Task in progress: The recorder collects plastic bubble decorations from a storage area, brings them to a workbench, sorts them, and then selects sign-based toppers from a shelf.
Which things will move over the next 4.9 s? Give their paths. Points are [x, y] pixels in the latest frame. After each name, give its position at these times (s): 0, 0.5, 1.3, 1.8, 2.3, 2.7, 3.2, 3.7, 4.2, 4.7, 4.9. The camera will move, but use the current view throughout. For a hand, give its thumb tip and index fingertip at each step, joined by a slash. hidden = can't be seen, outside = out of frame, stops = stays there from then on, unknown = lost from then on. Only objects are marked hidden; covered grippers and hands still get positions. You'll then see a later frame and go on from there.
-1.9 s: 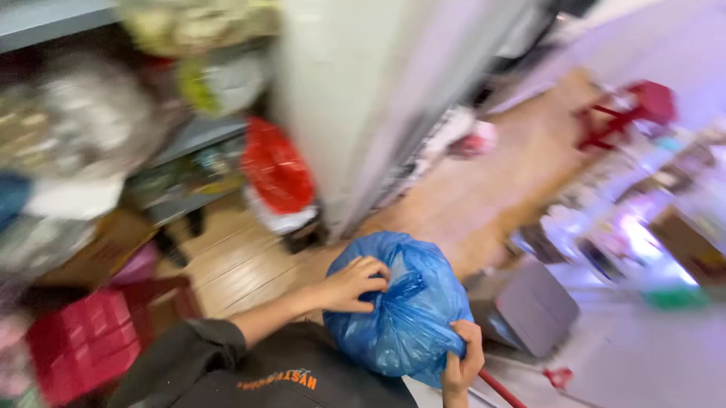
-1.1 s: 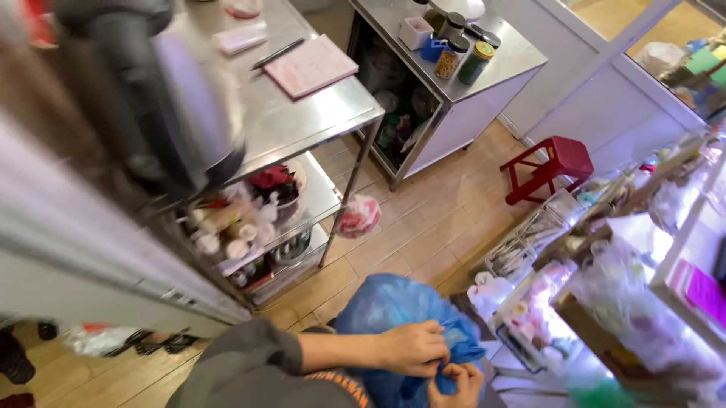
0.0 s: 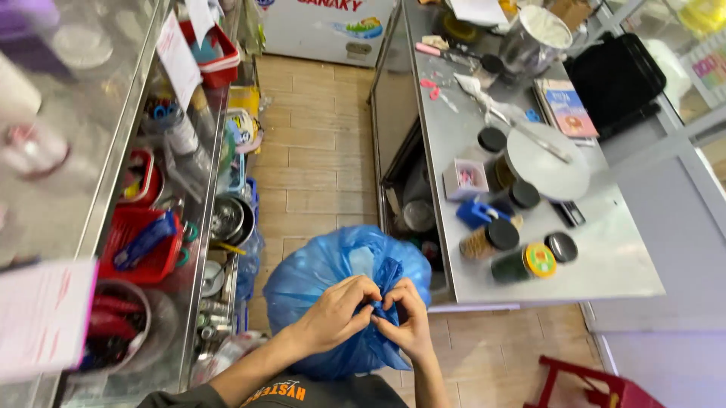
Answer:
blue plastic bag: [344, 297] [319, 104] [383, 27] [418, 41] [430, 42] [441, 14] outside [447, 12] outside [449, 3] [446, 9]
left hand: [370, 309]/[372, 296] [340, 123]/[341, 111] [405, 53]/[411, 50] [436, 69]/[444, 67] [453, 74]/[457, 82] [437, 22]/[471, 23] outside [425, 13]/[433, 15] [394, 5]/[406, 7] [426, 33]/[458, 24] [426, 39]/[452, 35]
right hand: [373, 317]/[387, 305] [350, 140]/[356, 126] [382, 94]/[397, 94] [410, 93]/[419, 97] [420, 78]/[430, 85] [427, 81]/[457, 78] [476, 76]/[489, 66] [434, 45]/[449, 41] [443, 42]/[452, 41] [423, 39]/[435, 37] [423, 46]/[430, 45]

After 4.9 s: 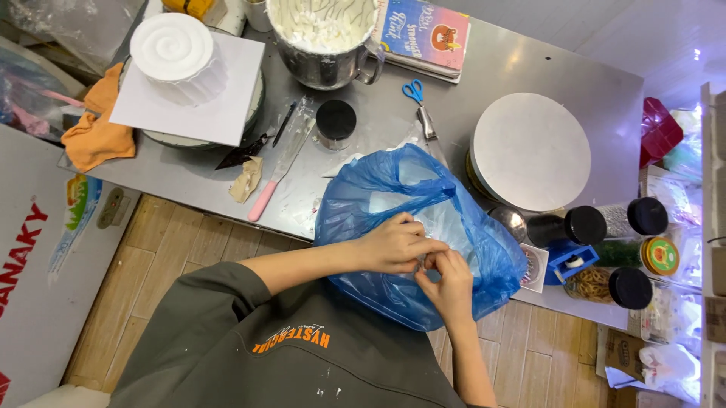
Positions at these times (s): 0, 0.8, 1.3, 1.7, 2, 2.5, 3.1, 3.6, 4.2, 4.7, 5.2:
left hand: [416, 262]/[447, 243] [429, 270]/[444, 256] [435, 254]/[452, 241] [439, 255]/[467, 249] [438, 257]/[450, 236] [439, 259]/[448, 252] [438, 245]/[445, 233] [440, 247]/[440, 240] [433, 258]/[430, 250] [425, 273]/[435, 254] [393, 232]/[377, 228]
right hand: [419, 269]/[430, 267] [429, 270]/[438, 263] [439, 263]/[443, 260] [441, 260]/[444, 252] [433, 264]/[439, 257] [435, 265]/[446, 259] [443, 253]/[451, 243] [447, 261]/[449, 257] [431, 261]/[448, 249] [439, 255]/[446, 244] [493, 256]/[508, 252]

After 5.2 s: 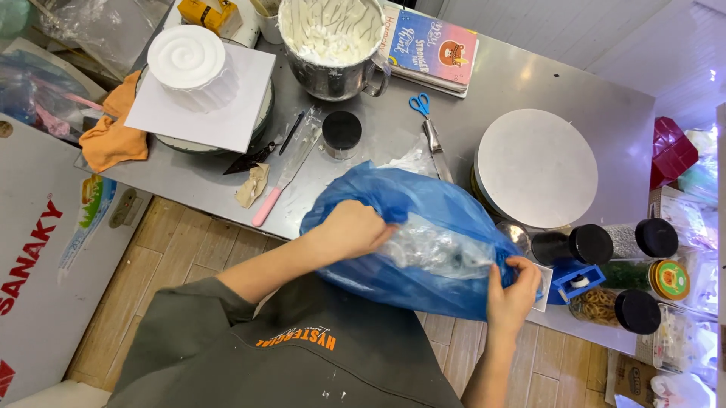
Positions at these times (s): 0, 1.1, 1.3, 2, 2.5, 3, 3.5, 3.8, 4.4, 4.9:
blue plastic bag: [417, 241] [420, 239] [419, 240] [410, 245] [410, 245] [410, 245] [414, 234] [417, 232] [412, 237] [400, 237]
clear packet of plastic bubbles: hidden hidden [432, 214] [471, 212] [466, 232] [561, 252] [433, 255] [439, 257] [506, 232] [419, 285]
left hand: [394, 241]/[378, 236] [416, 214]/[426, 181] [417, 205]/[417, 174] [406, 205]/[401, 198] [426, 245]/[438, 203] [386, 213]/[413, 211] [388, 198]/[400, 184] [391, 200]/[415, 184] [389, 219]/[401, 191] [412, 195]/[398, 170]
right hand: [494, 266]/[508, 262] [416, 263]/[431, 224] [428, 268]/[465, 225] [479, 219]/[473, 206] [472, 235]/[479, 230] [559, 268]/[590, 264] [461, 278]/[443, 249] [465, 278]/[452, 251] [506, 246]/[521, 243] [415, 304]/[417, 271]

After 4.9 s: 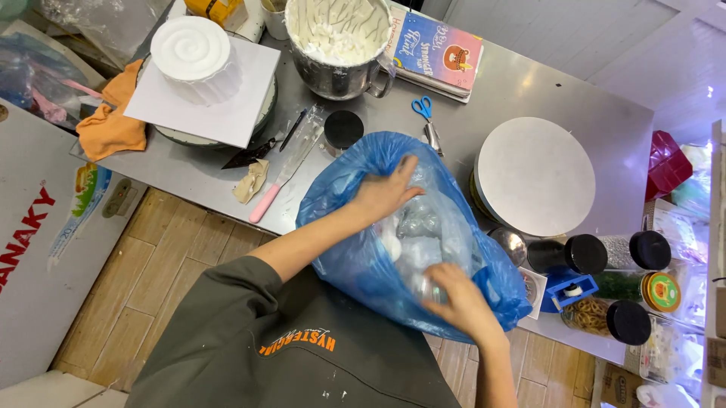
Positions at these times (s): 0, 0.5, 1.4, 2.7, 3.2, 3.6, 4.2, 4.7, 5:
blue plastic bag: [411, 236] [416, 240] [419, 235] [419, 235] [421, 226] [424, 226] [412, 240] stops
clear packet of iridescent bubbles: hidden hidden hidden hidden [454, 210] [485, 225] [477, 241] [494, 235] [492, 241]
left hand: [423, 193]/[409, 167] [439, 248]/[419, 244] [451, 228]/[449, 209] [399, 288]/[426, 245] [379, 265]/[417, 241] [424, 267]/[421, 253] [471, 226]/[452, 233] [503, 207]/[507, 197] [489, 209]/[482, 213]
right hand: [425, 303]/[427, 269] [453, 259]/[480, 229] [452, 257]/[456, 245] [445, 220]/[451, 199] [460, 237]/[459, 193] [493, 254]/[498, 194] [508, 254]/[501, 222] [527, 257]/[531, 259] [513, 259]/[528, 223]

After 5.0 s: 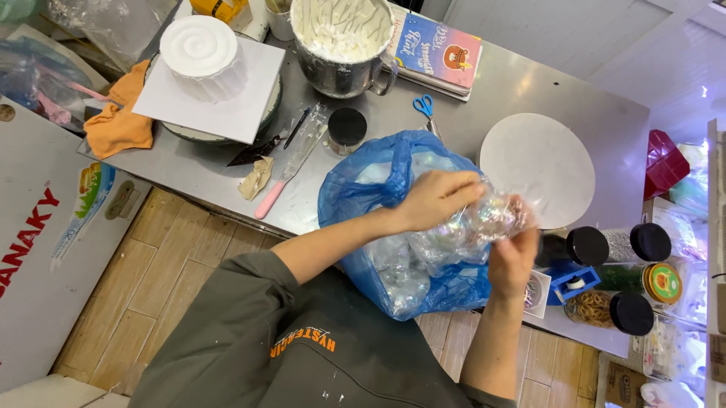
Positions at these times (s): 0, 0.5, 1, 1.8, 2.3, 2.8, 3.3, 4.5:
blue plastic bag: [403, 227] [403, 227] [403, 227] [404, 205] [408, 197] [417, 183] [399, 185] [489, 214]
clear packet of iridescent bubbles: [482, 221] [466, 231] [478, 245] [436, 238] hidden hidden hidden hidden
left hand: [478, 188]/[472, 195] [432, 270]/[463, 195] [445, 256]/[452, 225] [396, 186]/[387, 180] [395, 205]/[396, 175] [389, 169]/[386, 166] [387, 134]/[385, 130] [374, 212]/[388, 207]
right hand: [502, 238]/[517, 203] [502, 253]/[491, 210] [517, 260]/[517, 232] [453, 231]/[435, 215] [444, 158]/[456, 157] [443, 138]/[468, 139] [414, 174]/[433, 155] [495, 252]/[455, 210]

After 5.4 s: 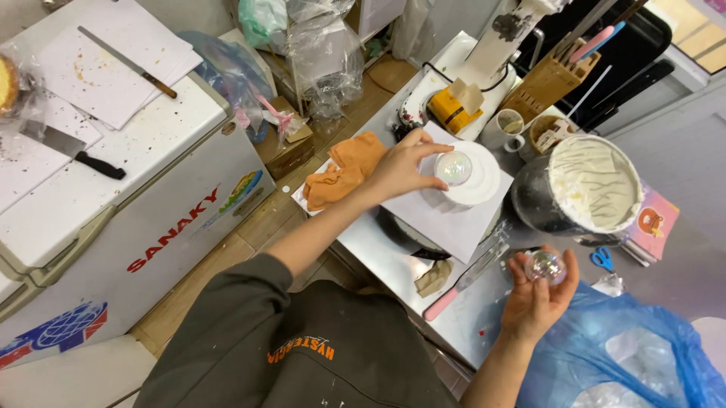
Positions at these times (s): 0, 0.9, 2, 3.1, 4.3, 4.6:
clear iridescent bubble ball: [453, 168] [424, 166] [401, 150] [406, 143] stops
clear iridescent bubble ball: [546, 267] [522, 245] [427, 170] [426, 163] stops
clear iridescent bubble ball: hidden hidden hidden [462, 141] [447, 134] [445, 137]
left hand: [444, 190]/[450, 149] [423, 168]/[423, 142] [398, 154]/[399, 136] [338, 149]/[366, 154] [422, 175]/[394, 124] [431, 173]/[401, 132]
right hand: [542, 276]/[571, 254] [519, 253]/[541, 228] [422, 184]/[435, 158] [474, 141]/[473, 124] [450, 145]/[453, 125] [444, 149]/[447, 127]

